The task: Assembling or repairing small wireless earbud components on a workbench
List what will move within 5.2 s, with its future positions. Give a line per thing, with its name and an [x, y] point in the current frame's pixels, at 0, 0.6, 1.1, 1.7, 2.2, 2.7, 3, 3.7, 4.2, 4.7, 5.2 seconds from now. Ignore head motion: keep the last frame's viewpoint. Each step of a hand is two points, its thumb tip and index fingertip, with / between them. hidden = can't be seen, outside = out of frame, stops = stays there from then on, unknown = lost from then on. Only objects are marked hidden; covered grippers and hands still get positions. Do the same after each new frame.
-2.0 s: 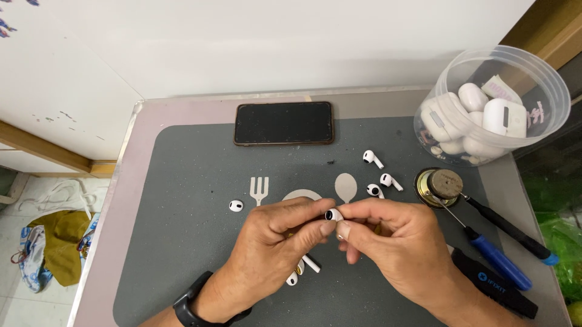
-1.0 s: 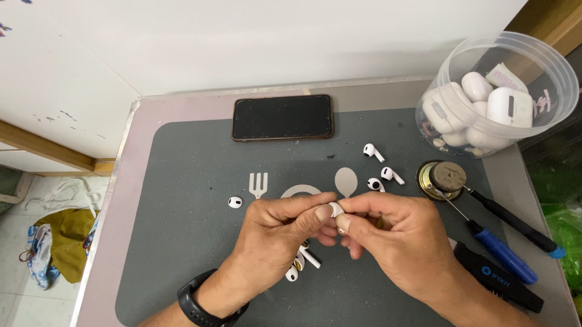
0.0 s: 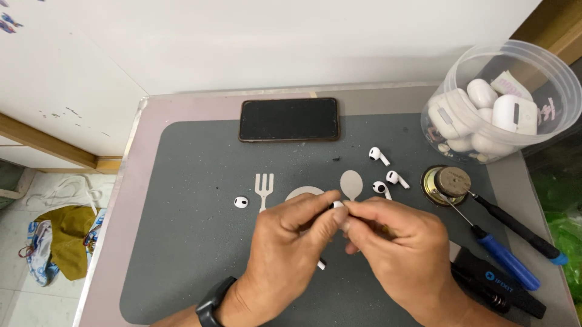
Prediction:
white wireless earbud: [338, 206] [340, 215] [342, 213] [342, 212] [340, 224] [338, 231] [338, 231] [338, 227] [337, 228] [336, 220] [342, 217]
left hand: [343, 212]/[348, 206] [328, 223]/[344, 196] [328, 219]/[344, 195] [336, 220]/[346, 202] [331, 235]/[342, 213] [327, 242]/[338, 220] [330, 221]/[334, 240] [336, 209]/[329, 235] [337, 209]/[324, 231] [334, 199]/[329, 224] [327, 219]/[348, 205]
right hand: [342, 218]/[339, 209] [344, 226]/[348, 246] [346, 222]/[346, 247] [346, 223]/[349, 248] [343, 234]/[353, 263] [341, 241]/[358, 270] [343, 238]/[355, 263] [342, 231]/[346, 253] [343, 228]/[347, 256] [345, 215]/[350, 248] [343, 226]/[353, 253]

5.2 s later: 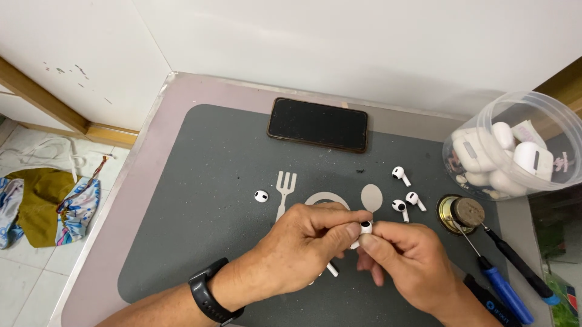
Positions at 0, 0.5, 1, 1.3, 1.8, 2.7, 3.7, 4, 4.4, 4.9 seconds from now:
left hand: [355, 227]/[375, 218] [364, 238]/[376, 219] [361, 237]/[375, 213] [359, 233]/[377, 219] [363, 242]/[380, 219] [369, 242]/[381, 218] [361, 239]/[387, 211] [361, 238]/[383, 208] [362, 230]/[376, 230] [368, 216]/[367, 236]
right hand: [364, 237]/[367, 265] [365, 232]/[374, 247] [371, 236]/[378, 221] [365, 236]/[378, 229] [374, 239]/[376, 235] [371, 234]/[377, 234] [375, 236]/[379, 241] [368, 234]/[367, 248] [366, 240]/[370, 271] [373, 230]/[371, 257]

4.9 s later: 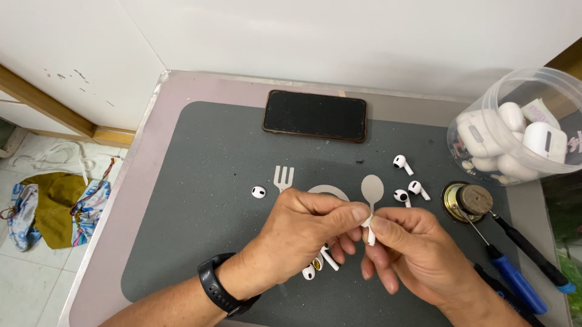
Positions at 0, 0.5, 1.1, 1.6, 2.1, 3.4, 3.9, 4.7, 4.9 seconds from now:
white wireless earbud: [368, 226] [371, 222] [373, 217] [370, 217] [364, 217] [364, 211] [363, 210] [361, 227] [364, 229]
left hand: [365, 208]/[366, 229] [367, 204]/[366, 233] [373, 196]/[371, 220] [374, 197]/[365, 219] [368, 208]/[356, 222] [362, 198]/[368, 207] [360, 217]/[369, 201] [360, 241]/[369, 220] [364, 243]/[373, 219]
right hand: [372, 222]/[372, 249] [376, 215]/[370, 244] [379, 207]/[374, 239] [373, 206]/[381, 241] [371, 212]/[357, 224] [373, 213]/[366, 202] [371, 220]/[363, 206] [371, 224]/[360, 227] [373, 219]/[363, 226]

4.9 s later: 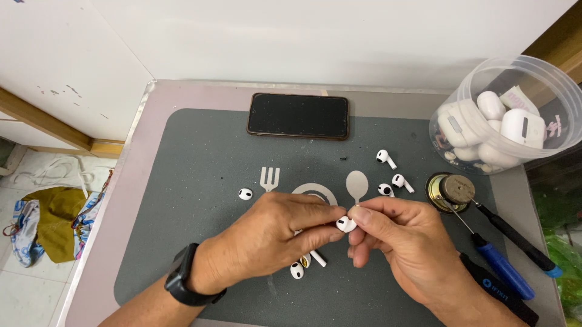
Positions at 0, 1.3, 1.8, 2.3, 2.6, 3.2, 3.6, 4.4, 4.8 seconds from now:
white wireless earbud: [346, 223] [345, 233] stops
left hand: [342, 236]/[351, 213] [343, 244]/[331, 240] [341, 245]/[344, 233] [340, 245]/[340, 239] [338, 244]/[343, 239] [338, 246]/[339, 240] [338, 245]/[341, 238] [336, 246]/[336, 238] [339, 245]/[341, 239]
right hand: [357, 213]/[348, 221] [349, 224]/[342, 237] stops

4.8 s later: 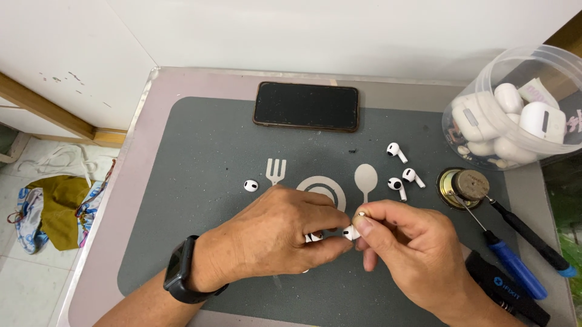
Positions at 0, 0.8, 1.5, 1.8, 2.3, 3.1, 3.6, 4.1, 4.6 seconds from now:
white wireless earbud: [352, 232] [354, 230] [364, 212] [369, 204] [360, 206] [361, 212] [362, 209] [363, 208] [361, 213]
left hand: [349, 241]/[352, 235] [353, 238]/[343, 239] [361, 221]/[358, 209] [375, 222]/[372, 191] [365, 209]/[361, 189] [364, 218]/[368, 188] [368, 218]/[371, 189] [364, 221]/[373, 188] [364, 225]/[375, 222]
right hand: [359, 223]/[352, 232] [359, 222]/[352, 230] [370, 206]/[360, 210] [385, 198]/[374, 202] [375, 204]/[365, 194] [370, 212]/[361, 216] [372, 212]/[360, 210] [375, 209]/[362, 209] [374, 213]/[360, 220]

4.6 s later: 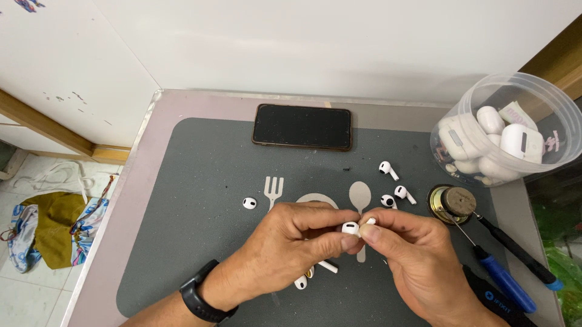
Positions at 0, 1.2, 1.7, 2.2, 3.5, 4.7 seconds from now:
left hand: [356, 240]/[367, 236] [360, 232]/[359, 208] [362, 229]/[350, 220] [360, 233]/[343, 231] [356, 242]/[347, 227] [347, 228]/[360, 209]
right hand: [366, 228]/[353, 235] [373, 226]/[359, 213] [369, 227]/[356, 222] [367, 230]/[356, 226] [358, 232]/[351, 231] [361, 232]/[359, 224]

